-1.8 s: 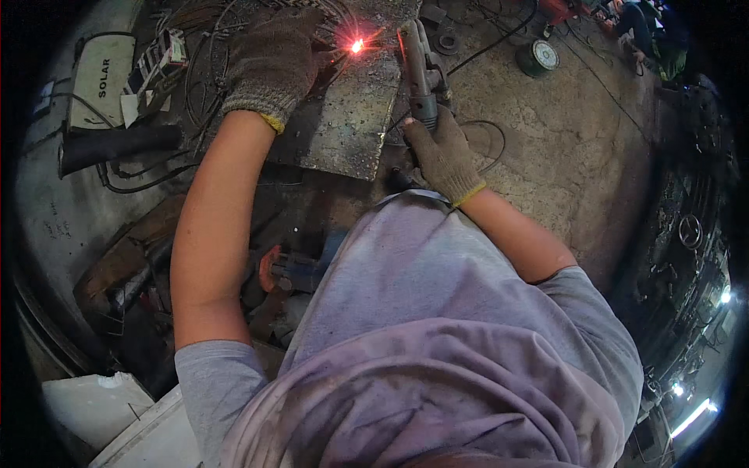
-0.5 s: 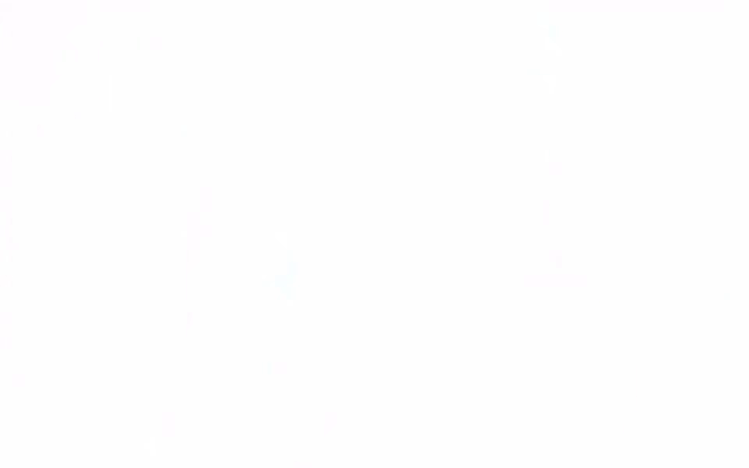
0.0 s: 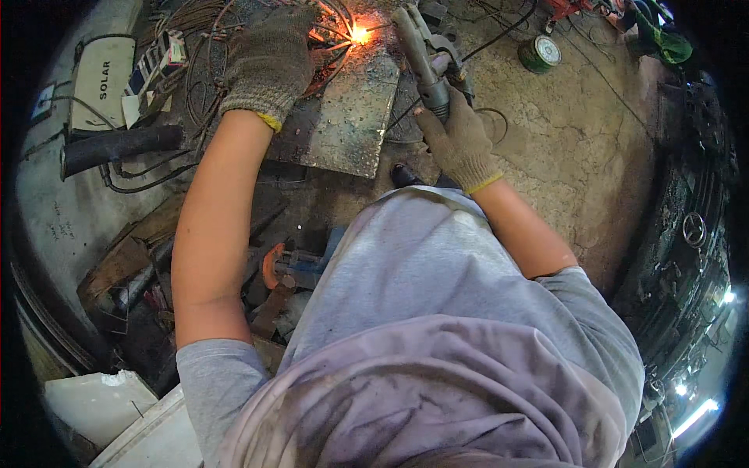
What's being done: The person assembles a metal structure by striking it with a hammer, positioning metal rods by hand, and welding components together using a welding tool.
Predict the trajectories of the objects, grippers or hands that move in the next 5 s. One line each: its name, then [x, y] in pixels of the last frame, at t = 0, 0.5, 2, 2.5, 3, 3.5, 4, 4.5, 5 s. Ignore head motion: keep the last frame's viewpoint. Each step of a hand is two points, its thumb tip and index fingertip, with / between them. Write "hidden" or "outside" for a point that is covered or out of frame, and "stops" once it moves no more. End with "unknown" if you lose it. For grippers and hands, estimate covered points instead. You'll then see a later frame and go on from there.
welding electrode holder: [421, 61] [408, 66] [423, 64] [420, 53] [411, 72] [412, 68] [414, 64] stops
left hand: [327, 51]/[308, 12] [322, 50]/[305, 13] [318, 50]/[294, 14] [337, 34]/[311, 8] [330, 48]/[309, 13] [326, 52]/[304, 19] [325, 49]/[304, 19] [320, 47]/[307, 14] [317, 49]/[305, 14]
right hand: [415, 113]/[441, 88] [406, 117]/[435, 90] [417, 113]/[421, 85] [422, 110]/[429, 85] [411, 122]/[409, 97] [413, 116]/[415, 93] [416, 115]/[418, 86] [404, 122]/[409, 93] [403, 121]/[405, 96]

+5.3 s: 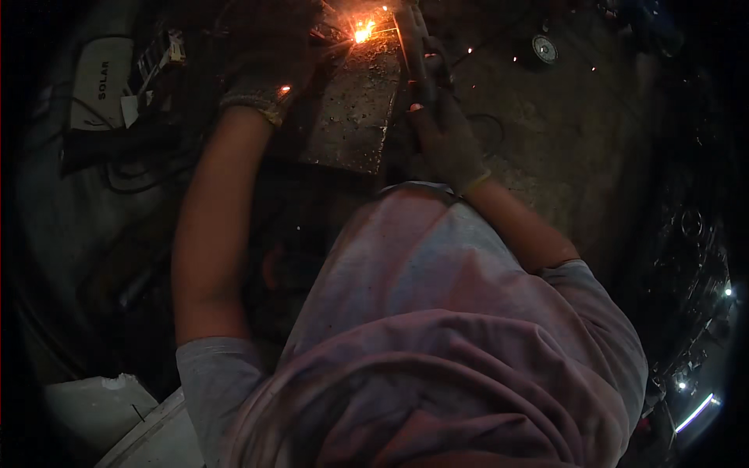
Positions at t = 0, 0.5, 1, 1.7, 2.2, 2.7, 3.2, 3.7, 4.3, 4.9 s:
welding electrode holder: [414, 56] hidden hidden [492, 61] [597, 28] hidden hidden hidden hidden hidden
left hand: [311, 46]/[300, 12] [314, 44]/[309, 13] [311, 49]/[305, 22] [307, 49]/[304, 28] [327, 45]/[312, 8] [312, 63]/[292, 25] [322, 205]/[281, 219] [351, 217]/[324, 221] [276, 151]/[255, 158] [308, 132]/[279, 138]
right hand: [409, 110]/[417, 91] [408, 123]/[407, 92] [404, 124]/[403, 100] [475, 101]/[472, 86] [550, 54]/[558, 54] unknown

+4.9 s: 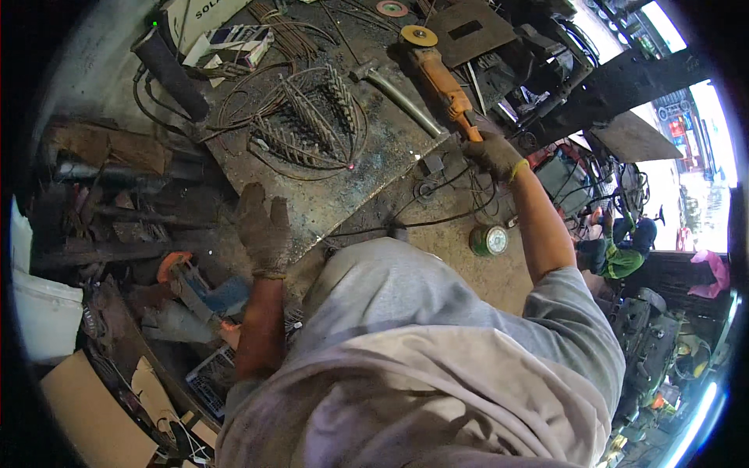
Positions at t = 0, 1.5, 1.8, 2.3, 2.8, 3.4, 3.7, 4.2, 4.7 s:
orange angle grinder: [442, 82] [393, 51] stops
metal caliper: hidden hidden hidden hidden hidden [420, 31] [417, 35] [354, 162] hidden
left hand: [277, 199]/[258, 187] [261, 211]/[249, 204] [267, 205]/[253, 198] [266, 206]/[249, 200] [267, 205]/[250, 200] [267, 207]/[252, 200] [269, 203]/[256, 197] [352, 165]/[335, 154] [263, 158]/[260, 152]
right hand: [463, 146]/[468, 148] [421, 88]/[428, 84] [443, 97]/[444, 77] [410, 139]/[408, 119] [423, 110]/[429, 93] [410, 52]/[412, 52] [412, 50]/[417, 50] [384, 159]/[376, 148] [354, 197]/[344, 189]

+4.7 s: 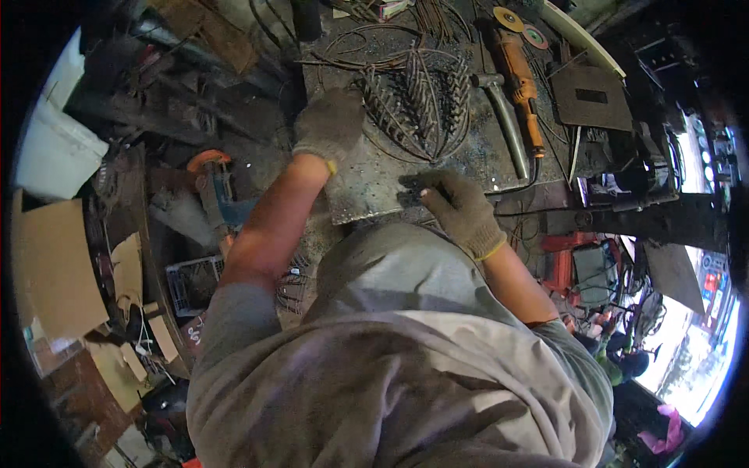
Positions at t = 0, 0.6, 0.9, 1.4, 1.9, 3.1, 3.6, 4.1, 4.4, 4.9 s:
metal caliper: hidden hidden hidden hidden hidden [378, 196] [382, 175] [352, 124] [378, 69] [389, 62]
white chalk piece: hidden hidden hidden hidden hidden [410, 193] [479, 172] [488, 165] [479, 167] [477, 166]
left hand: [353, 110]/[351, 102] [362, 105]/[354, 99] [366, 92]/[361, 76] [355, 112]/[353, 98] [398, 198]/[390, 189] [377, 209]/[374, 196] [391, 190]/[394, 175] [368, 118]/[350, 102] [386, 65]/[372, 50] [393, 57]/[381, 45]
right hand: [426, 196]/[419, 182] [428, 210]/[426, 200] [436, 209]/[435, 198] [434, 208]/[432, 196] [392, 202]/[394, 163] [403, 198]/[402, 187] [480, 176]/[471, 160] [490, 170]/[485, 159] [480, 170]/[478, 159] [479, 171]/[476, 161]

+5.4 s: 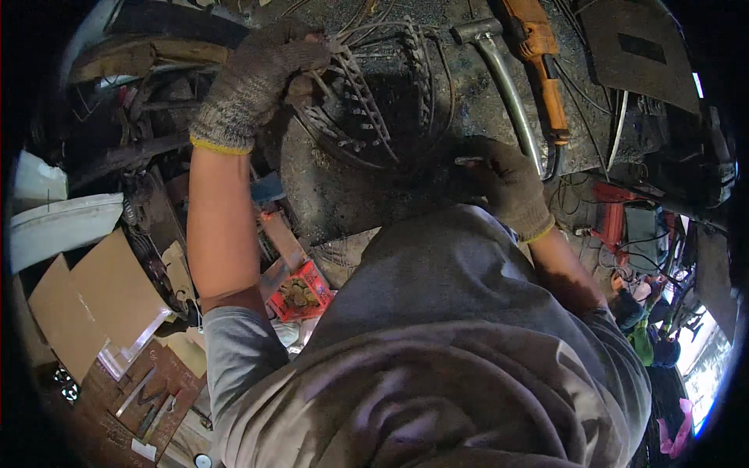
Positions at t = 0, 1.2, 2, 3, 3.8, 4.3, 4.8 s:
metal caliper: [318, 58] [322, 54] [314, 58] [303, 65] [311, 57] [311, 68] [257, 93]
white chalk piece: [468, 160] [394, 54] [410, 60] [401, 66] [353, 44] [351, 42] [349, 39]
left hand: [320, 46]/[318, 41] [315, 45]/[312, 39] [312, 47]/[309, 47] [293, 43]/[300, 30] [311, 34]/[308, 28] [310, 30]/[307, 33] [243, 81]/[255, 72]
right hand: [475, 165]/[469, 148] [403, 56]/[395, 40] [421, 60]/[411, 45] [416, 69]/[407, 49] [367, 45]/[361, 23] [367, 44]/[339, 29] [371, 29]/[356, 10]

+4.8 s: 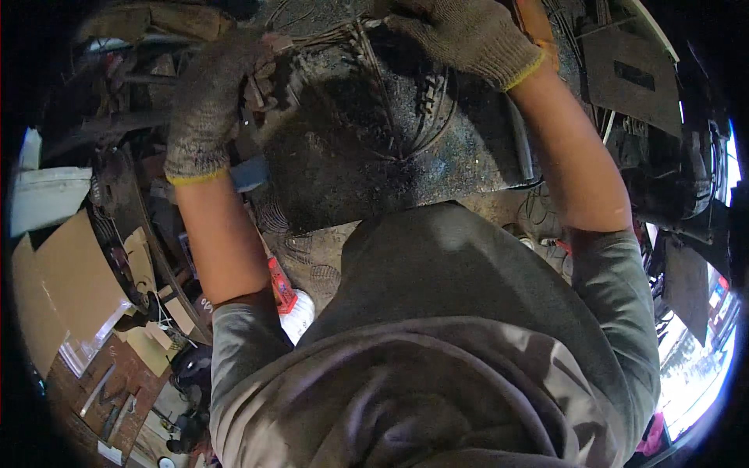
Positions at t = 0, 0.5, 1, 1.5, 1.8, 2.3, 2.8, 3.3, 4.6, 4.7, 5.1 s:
metal caliper: [264, 61] hidden hidden hidden hidden [270, 101] [342, 44] [341, 45] [306, 38] [284, 31] [317, 38]
white chalk piece: [373, 22] hidden hidden hidden hidden [363, 27] [407, 24] [412, 39] [398, 4] [413, 6] [406, 19]
left hand: [255, 44]/[266, 39] [254, 140]/[260, 126] [264, 153]/[265, 137] [285, 169]/[279, 144] [283, 162]/[272, 137] [279, 122]/[263, 95] [336, 52]/[325, 32] [350, 38]/[336, 26] [307, 21]/[305, 12] [278, 19]/[278, 10] [317, 29]/[305, 18]
right hand: [399, 17]/outside [411, 18]/outside [412, 23]/[378, 3] [421, 25]/[379, 1] [415, 25]/[382, 2] [405, 27]/outside [431, 19]/outside [437, 42]/[426, 27] [420, 7]/outside [434, 3]/outside [430, 14]/[422, 0]

